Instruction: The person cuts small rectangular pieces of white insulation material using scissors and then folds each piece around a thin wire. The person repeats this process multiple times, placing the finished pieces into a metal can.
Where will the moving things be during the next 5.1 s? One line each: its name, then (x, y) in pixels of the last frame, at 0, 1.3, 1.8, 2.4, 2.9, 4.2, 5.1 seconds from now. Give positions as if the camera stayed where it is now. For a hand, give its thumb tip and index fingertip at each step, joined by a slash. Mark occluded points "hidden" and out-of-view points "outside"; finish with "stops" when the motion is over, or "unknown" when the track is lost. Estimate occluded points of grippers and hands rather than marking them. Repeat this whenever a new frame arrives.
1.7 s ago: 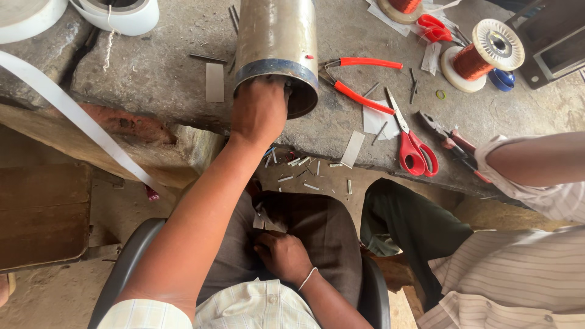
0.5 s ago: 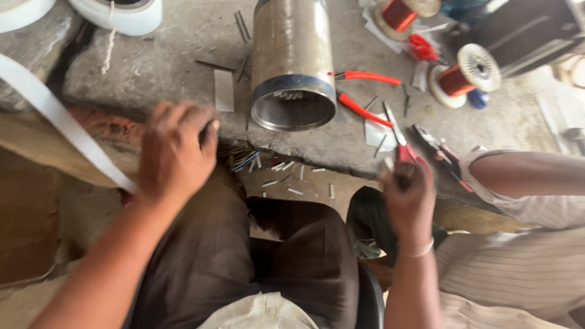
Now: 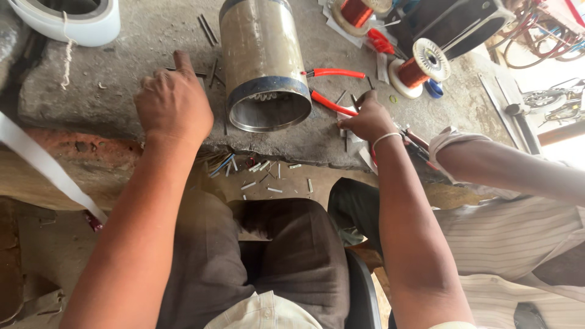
white rectangular insulation piece: (210, 107) (210, 107) (210, 107) (208, 115) (212, 144) (266, 217) (270, 224)
white rectangular insulation piece: hidden (304, 138) (304, 138) (304, 138) (354, 143) (277, 236) (276, 227)
left hand: (189, 91)/(171, 56) (228, 148)/(208, 80) (218, 147)/(200, 80) (206, 155)/(207, 111) (204, 153)/(211, 148) (263, 224)/(264, 222) (269, 234)/(266, 219)
right hand: (336, 123)/(363, 97) (291, 179)/(302, 134) (303, 171)/(317, 138) (308, 170)/(311, 139) (343, 131)/(345, 126) (286, 229)/(284, 224) (270, 242)/(266, 240)

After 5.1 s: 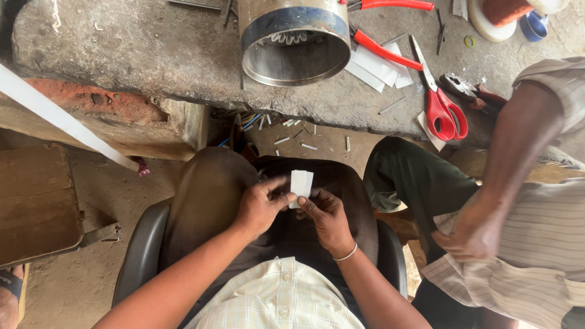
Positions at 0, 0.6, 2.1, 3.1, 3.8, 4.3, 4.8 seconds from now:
red-handled scissors: (437, 99) (437, 99) (437, 99) (435, 97) (321, 228) (308, 227) (308, 228)
white rectangular insulation piece: (300, 183) (291, 190) (289, 191) (295, 186) (292, 172) (296, 175) (296, 176)
white rectangular insulation piece: (306, 186) (297, 192) (295, 192) (302, 189) (296, 173) (298, 176) (299, 179)
left hand: (299, 193)/(297, 176) (292, 188)/(293, 169) (288, 185)/(288, 172) (295, 189)/(294, 187) (290, 176)/(289, 174) (294, 181)/(291, 178) (293, 182)/(292, 179)
right hand: (301, 199)/(297, 197) (298, 203)/(293, 200) (298, 203)/(293, 204) (436, 126)/(450, 116) (332, 254)/(324, 225) (308, 252)/(300, 232) (310, 254)/(301, 235)

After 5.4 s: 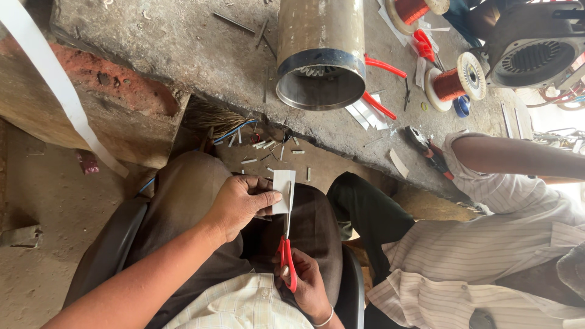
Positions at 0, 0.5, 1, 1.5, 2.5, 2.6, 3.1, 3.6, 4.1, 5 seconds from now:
red-handled scissors: (285, 243) (287, 240) (289, 237) (313, 230) (408, 141) stops
white rectangular insulation piece: (282, 191) (285, 201) (286, 206) (283, 202) (296, 215) (297, 213) (232, 72) (227, 48) stops
white rectangular insulation piece: (289, 192) (289, 202) (289, 207) (286, 204) (302, 218) (303, 216) (297, 208) (291, 215) (260, 216) (270, 215)
left hand: (277, 195)/(277, 194) (283, 204)/(281, 203) (284, 208)/(282, 208) (281, 205)/(282, 206) (288, 220)/(288, 198) (290, 219)/(289, 193) (216, 83)/(206, 53) (234, 106)/(227, 104) (256, 208)/(256, 208) (252, 213)/(259, 216)
right hand: (279, 266)/(273, 258) (281, 263)/(274, 254) (284, 260)/(275, 252) (301, 256)/(298, 241) (299, 225)/(300, 205) (300, 224)/(304, 204) (296, 211)/(291, 205) (291, 210)/(286, 215) (266, 225)/(264, 223) (283, 212)/(282, 213)

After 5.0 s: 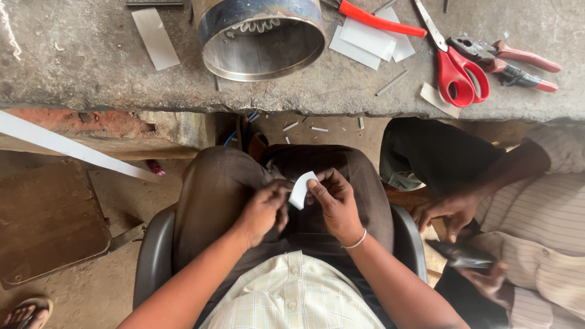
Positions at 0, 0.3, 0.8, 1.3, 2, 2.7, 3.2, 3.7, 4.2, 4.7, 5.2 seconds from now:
white rectangular insulation piece: (301, 188) (288, 206) (293, 206) (294, 207) (295, 207) (293, 210) (296, 207) (302, 205) (300, 200) (304, 206) (323, 215)
left hand: (282, 190)/(292, 190) (289, 192)/(290, 185) (292, 190)/(290, 183) (295, 192)/(294, 186) (296, 194)/(294, 185) (293, 194)/(294, 192) (294, 194)/(297, 190) (301, 186)/(303, 185) (303, 187)/(302, 188) (295, 195)/(292, 191) (268, 169)/(266, 166)
right hand: (312, 183)/(312, 184) (299, 194)/(297, 189) (301, 196)/(298, 186) (302, 194)/(299, 187) (304, 192)/(301, 191) (304, 193)/(300, 192) (306, 189)/(302, 189) (309, 185)/(306, 186) (312, 182)/(311, 186) (300, 196)/(302, 195) (330, 197)/(329, 197)

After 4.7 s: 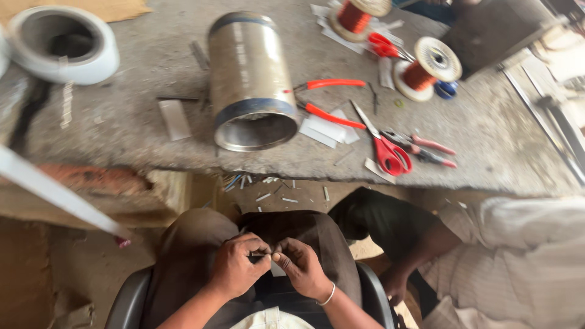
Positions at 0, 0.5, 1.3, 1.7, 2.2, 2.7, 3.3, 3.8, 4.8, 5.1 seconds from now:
white rectangular insulation piece: (277, 267) (294, 272) (272, 261) (266, 263) (262, 269) (264, 259) (261, 265) (265, 259) (271, 260) (273, 254)
left hand: (269, 256)/(266, 251) (244, 232)/(242, 230) (270, 248)/(271, 246) (269, 251)/(265, 246) (266, 255)/(264, 251) (267, 254)/(263, 248) (265, 251)/(260, 247) (264, 251)/(264, 238) (271, 251)/(270, 248) (272, 253)/(268, 248)
right hand: (273, 257)/(275, 257) (301, 254)/(299, 255) (279, 249)/(278, 253) (277, 253)/(275, 251) (273, 257)/(273, 254) (271, 257)/(272, 253) (279, 249)/(277, 243) (271, 251)/(271, 249) (277, 251)/(279, 251) (278, 257)/(280, 251)

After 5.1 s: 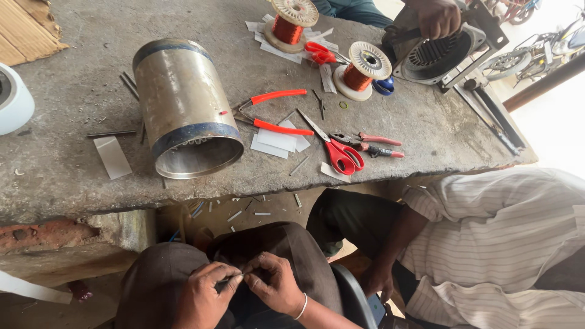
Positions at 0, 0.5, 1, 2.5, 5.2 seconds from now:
white rectangular insulation piece: (242, 276) (233, 275) (233, 282) (240, 270) (218, 168)
left hand: (241, 276)/(237, 272) (232, 272)/(226, 269) (237, 278)/(237, 265) (231, 262)/(233, 258) (180, 44)/(166, 36)
right hand: (248, 278)/(249, 272) (250, 267)/(249, 260) (243, 285)/(243, 278) (236, 282)/(236, 256) (227, 194)/(221, 175)

